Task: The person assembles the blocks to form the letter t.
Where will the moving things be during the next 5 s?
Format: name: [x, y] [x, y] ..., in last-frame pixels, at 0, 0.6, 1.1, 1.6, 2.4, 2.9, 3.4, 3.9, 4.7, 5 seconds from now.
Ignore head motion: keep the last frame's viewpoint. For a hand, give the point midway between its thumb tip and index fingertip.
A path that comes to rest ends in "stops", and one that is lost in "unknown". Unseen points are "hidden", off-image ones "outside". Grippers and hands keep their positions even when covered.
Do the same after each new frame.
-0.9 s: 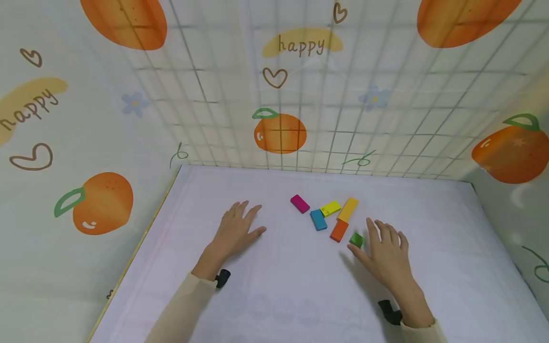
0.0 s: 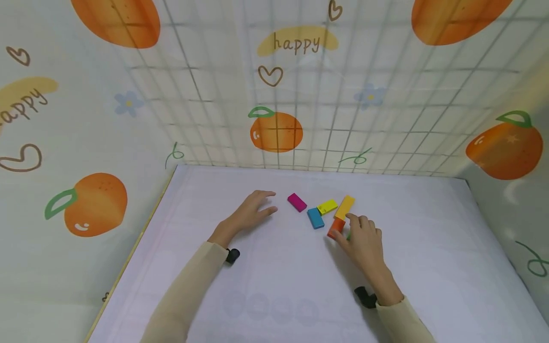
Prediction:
magenta block: [297, 202] [297, 202] [297, 202] [298, 203] [297, 204] [293, 201] [284, 208] [276, 216] [268, 226] [267, 227]
left hand: [274, 201] [289, 197] [293, 197] [292, 200] [291, 202] [285, 200] [275, 208] [268, 217] [261, 226] [260, 227]
right hand: [337, 225] [325, 220] [317, 222] [316, 224] [316, 223] [323, 221] [327, 224] [323, 227] [316, 227] [315, 228]

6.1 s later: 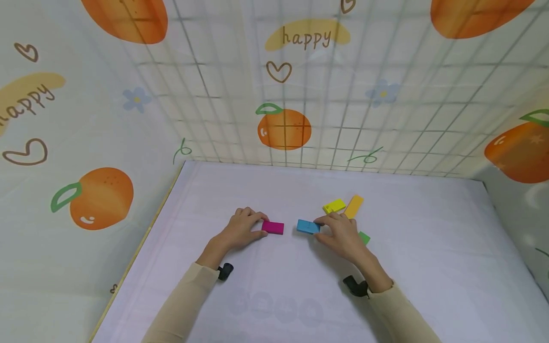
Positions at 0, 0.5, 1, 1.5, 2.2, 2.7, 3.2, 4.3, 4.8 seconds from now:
blue block: [308, 227] [301, 228] [297, 229] stops
right hand: [312, 229] [305, 231] [300, 230] [298, 231] [296, 231] [298, 230] [313, 217] [338, 205] [337, 207]

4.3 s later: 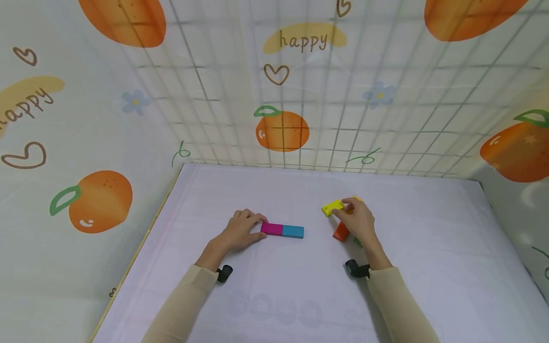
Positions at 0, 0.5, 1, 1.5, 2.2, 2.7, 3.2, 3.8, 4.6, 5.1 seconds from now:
bright yellow block: [333, 208] [333, 207] [333, 207] [333, 206] [329, 205] [319, 204] [307, 203] [293, 206] [284, 212] [283, 214]
right hand: [336, 205] [335, 208] [334, 210] [334, 210] [329, 207] [319, 205] [307, 205] [292, 207] [284, 213] [283, 214]

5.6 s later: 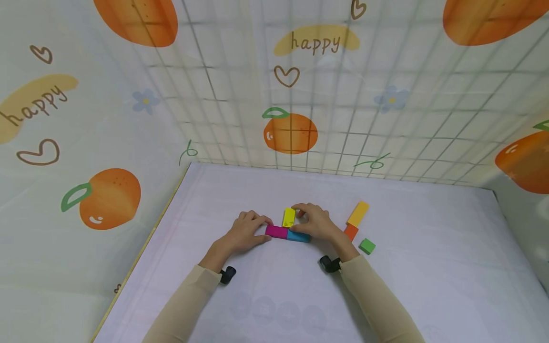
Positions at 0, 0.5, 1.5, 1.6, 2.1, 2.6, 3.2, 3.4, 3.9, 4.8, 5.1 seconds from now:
right hand: [289, 218] [289, 219] [289, 218] [289, 217] [296, 214] [314, 216] [340, 214] [346, 215] [361, 214] stops

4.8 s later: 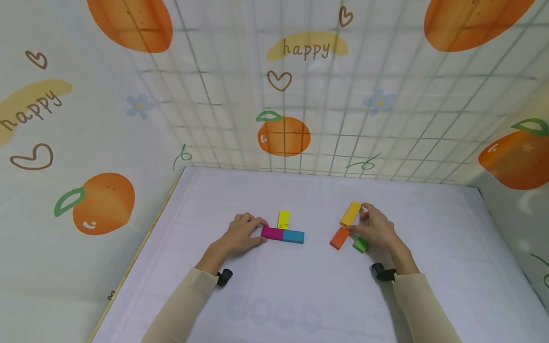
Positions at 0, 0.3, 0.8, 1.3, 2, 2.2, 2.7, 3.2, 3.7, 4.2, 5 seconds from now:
long yellow-orange block: [351, 213] [351, 213] [352, 214] [352, 213] [347, 216] [343, 219] [331, 226] [318, 234] [308, 239] [295, 245] [282, 253]
right hand: [353, 215] [352, 215] [352, 215] [353, 214] [348, 218] [343, 221] [331, 229] [318, 235] [308, 240] [294, 246] [282, 252]

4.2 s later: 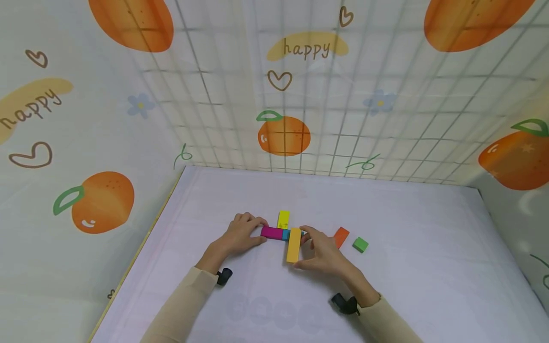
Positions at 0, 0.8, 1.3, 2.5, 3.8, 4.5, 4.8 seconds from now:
long yellow-orange block: [294, 245] [281, 253] [278, 257] stops
right hand: [294, 246] [281, 252] [278, 257] [277, 255] [290, 251] [324, 244] [339, 241]

